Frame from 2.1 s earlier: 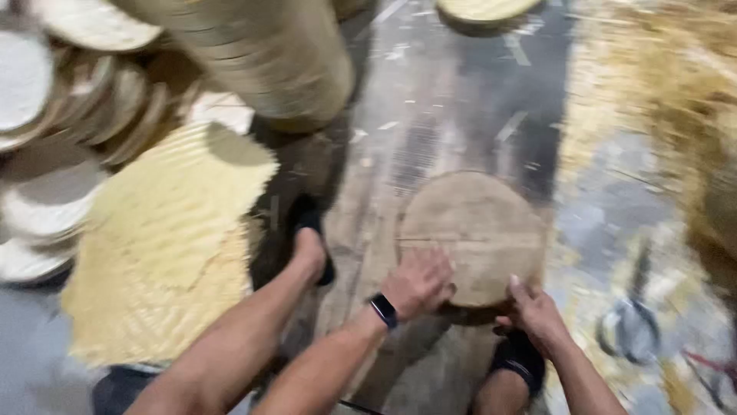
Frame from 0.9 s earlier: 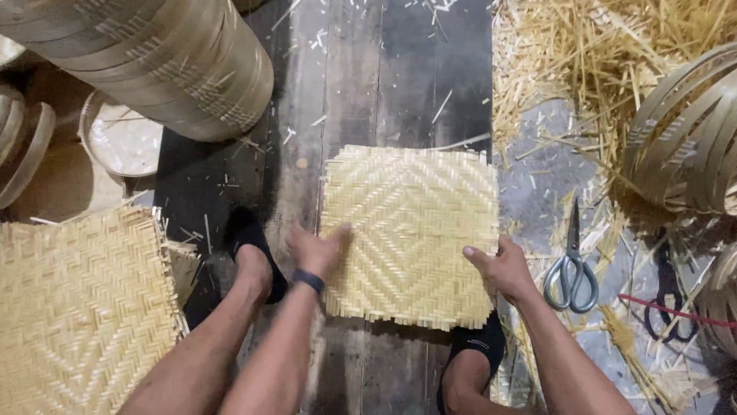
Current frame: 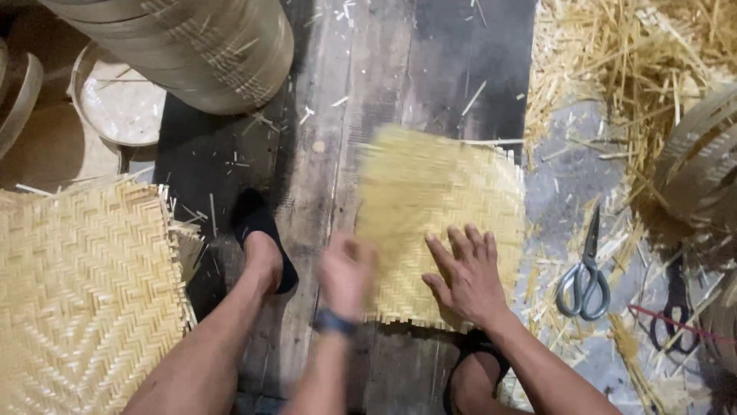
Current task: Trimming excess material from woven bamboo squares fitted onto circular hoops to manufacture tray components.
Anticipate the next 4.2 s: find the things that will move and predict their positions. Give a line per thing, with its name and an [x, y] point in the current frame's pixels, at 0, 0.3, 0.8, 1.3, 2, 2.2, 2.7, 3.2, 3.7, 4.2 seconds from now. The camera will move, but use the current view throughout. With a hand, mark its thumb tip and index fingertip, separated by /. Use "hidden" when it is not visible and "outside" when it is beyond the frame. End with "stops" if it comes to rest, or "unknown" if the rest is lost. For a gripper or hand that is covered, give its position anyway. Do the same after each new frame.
woven bamboo square: [440, 234] [410, 238] [387, 241] [383, 227] [425, 259] stops
thin bamboo hoop: hidden hidden hidden outside [571, 347] [544, 371] [508, 265] [504, 316] [461, 293] [422, 239]
left hand: [368, 239]/[362, 247] [347, 237]/[328, 234] [333, 243]/[307, 239] [331, 237]/[308, 232] [425, 227]/[444, 256] [427, 250]/[436, 282] [355, 224]/[378, 244] [383, 233]/[382, 277] [347, 216]/[351, 243] [343, 218]/[335, 214]
right hand: [426, 277]/[432, 240] [439, 278]/[444, 236] outside outside outside [660, 228]/[665, 282] [695, 232]/[630, 251] [643, 234]/[613, 265] [603, 270]/[551, 260] [502, 240]/[509, 227]

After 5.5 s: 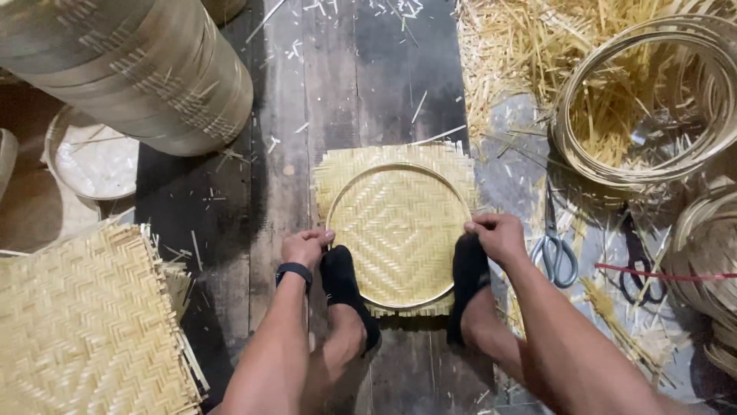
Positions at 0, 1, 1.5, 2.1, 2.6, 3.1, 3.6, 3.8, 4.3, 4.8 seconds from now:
woven bamboo square: [397, 228] [408, 216] [406, 226] [402, 238] [399, 239] [393, 210] [395, 233] [421, 256] [420, 243] [418, 247]
thin bamboo hoop: [398, 235] [407, 237] [405, 240] [405, 245] [404, 241] [393, 211] [395, 235] [425, 251] [420, 240] [418, 247]
grey-handled scissors: [553, 244] [553, 244] [553, 244] [553, 244] [553, 244] [553, 244] [553, 244] [553, 244] [544, 240] [546, 281]
left hand: [330, 234]/[325, 236] [403, 163]/[399, 164] [396, 162]/[391, 174] [357, 153]/[354, 150] [330, 194]/[333, 217] [308, 193]/[300, 196] [306, 227]/[326, 229] [307, 206]/[314, 197] [425, 213]/[369, 209] [464, 246]/[427, 208]
right hand: [468, 227]/[473, 223] [413, 155]/[415, 146] [442, 163]/[447, 162] [383, 148]/[384, 154] [343, 171]/[374, 178] [549, 216]/[555, 218] [478, 210]/[461, 211] [531, 197]/[497, 205] [533, 267]/[556, 261] [546, 294]/[543, 284]

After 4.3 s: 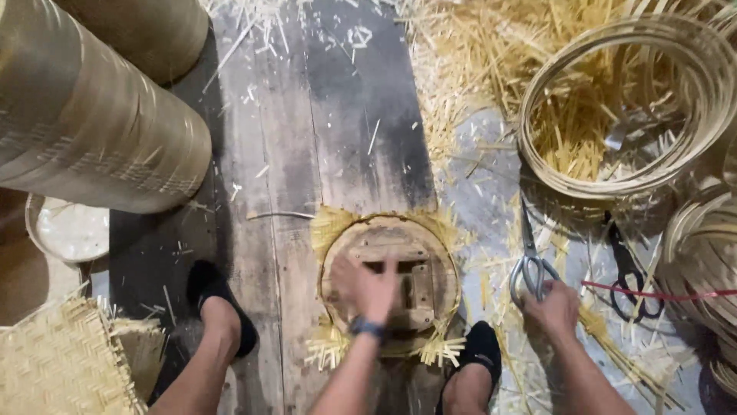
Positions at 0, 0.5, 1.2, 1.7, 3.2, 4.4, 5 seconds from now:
round wooden mold: [389, 277] [385, 290] [389, 284] [390, 294] stops
woven bamboo square: [389, 282] [385, 290] [388, 286] [390, 296] stops
thin bamboo hoop: [389, 280] [385, 290] [389, 284] [390, 294] stops
grey-handled scissors: [532, 263] [538, 307] [478, 264] [457, 254] [463, 258] [469, 265] [460, 250]
left hand: [392, 251]/[335, 250] [435, 285]/[391, 248] [432, 290]/[399, 245] [426, 316]/[413, 259] [420, 343]/[401, 282] [427, 300]/[384, 255] [414, 336]/[410, 272]
right hand: [523, 292]/[547, 285] [538, 322]/[536, 309] [473, 282]/[495, 282] [477, 275]/[491, 260] [470, 280]/[492, 263] [488, 275]/[496, 264] [466, 268]/[484, 252]

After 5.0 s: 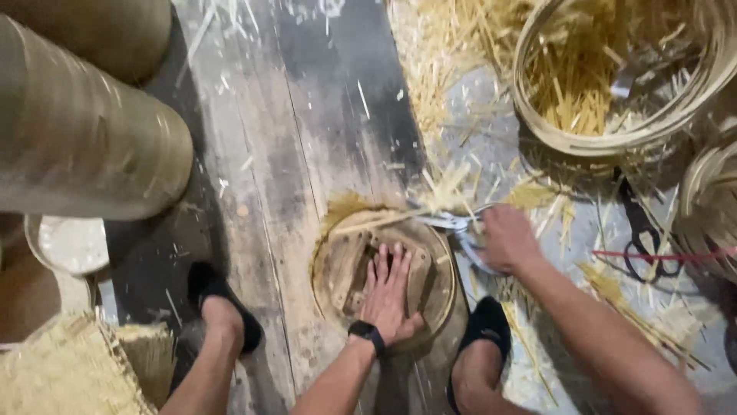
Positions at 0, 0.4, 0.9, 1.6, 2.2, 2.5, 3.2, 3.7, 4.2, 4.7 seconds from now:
round wooden mold: [385, 279] [379, 283] [374, 276] [375, 283] [377, 280] [382, 281] [380, 281] [395, 270] [386, 277] [374, 296]
woven bamboo square: [385, 279] [380, 283] [376, 276] [376, 283] [377, 280] [382, 280] [380, 281] [389, 276] [385, 279] [375, 295]
thin bamboo hoop: [385, 279] [380, 283] [376, 276] [376, 283] [377, 280] [382, 280] [380, 281] [389, 276] [385, 278] [375, 295]
grey-handled scissors: [457, 226] [461, 237] [460, 233] [461, 235] [482, 241] [444, 228] [489, 210] [526, 228] stops
left hand: [417, 317]/[405, 253] [434, 270]/[376, 251] [437, 295]/[390, 257] [428, 321]/[397, 267] [406, 331]/[397, 274] [394, 314]/[400, 278] [397, 317]/[398, 287] [413, 219]/[397, 220] [344, 223]/[335, 238] [318, 261]/[315, 265]
right hand: [466, 243]/[484, 225] [476, 252]/[487, 238] [472, 248]/[483, 231] [464, 248]/[483, 223] [491, 252]/[499, 242] [465, 238]/[474, 226] [498, 237]/[508, 227] [439, 276]/[446, 276] [539, 233]/[524, 228] [447, 316]/[450, 311]

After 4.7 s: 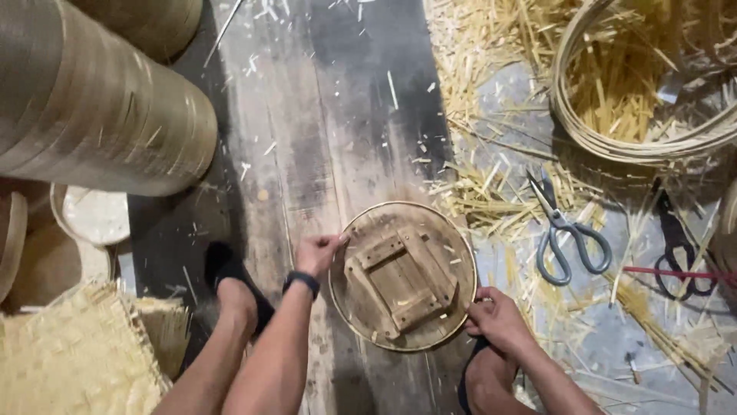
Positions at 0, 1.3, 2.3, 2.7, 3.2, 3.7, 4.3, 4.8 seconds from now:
round wooden mold: [401, 276] [396, 274] [405, 253] [369, 289] [357, 278] [388, 280] stops
woven bamboo square: [401, 276] [381, 236] outside stops
thin bamboo hoop: [401, 276] [385, 243] outside stops
woven bamboo square: hidden hidden hidden hidden hidden [110, 367] [319, 340] [368, 254]
woven bamboo square: [75, 352] [75, 352] [75, 352] [64, 340] [46, 321] [18, 291] [258, 200] [118, 221]
left hand: [340, 239]/[337, 243] [386, 284]/[363, 264] [207, 269]/[162, 224] unknown
right hand: [467, 305]/[470, 300] [403, 251]/[401, 235] [500, 230]/[470, 222] [499, 253]/[477, 243] [452, 286]/[439, 297] [497, 251]/[482, 247] [464, 292]/[420, 269] [435, 253]/[440, 255]

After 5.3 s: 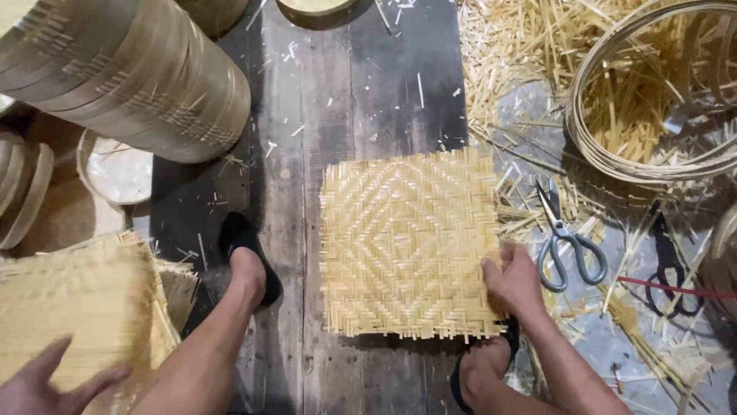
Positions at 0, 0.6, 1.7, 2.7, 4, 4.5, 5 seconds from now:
woven bamboo square: [139, 249] [129, 300] stops
thin bamboo hoop: hidden hidden hidden [563, 181] [520, 393] [426, 267] [403, 210]
right hand: [484, 261]/[501, 247] [416, 283]/[414, 245] [498, 235]/[505, 211] [709, 91]/[683, 105] [430, 266]/[449, 268] [554, 179]/[524, 183] [525, 202]/[523, 188]

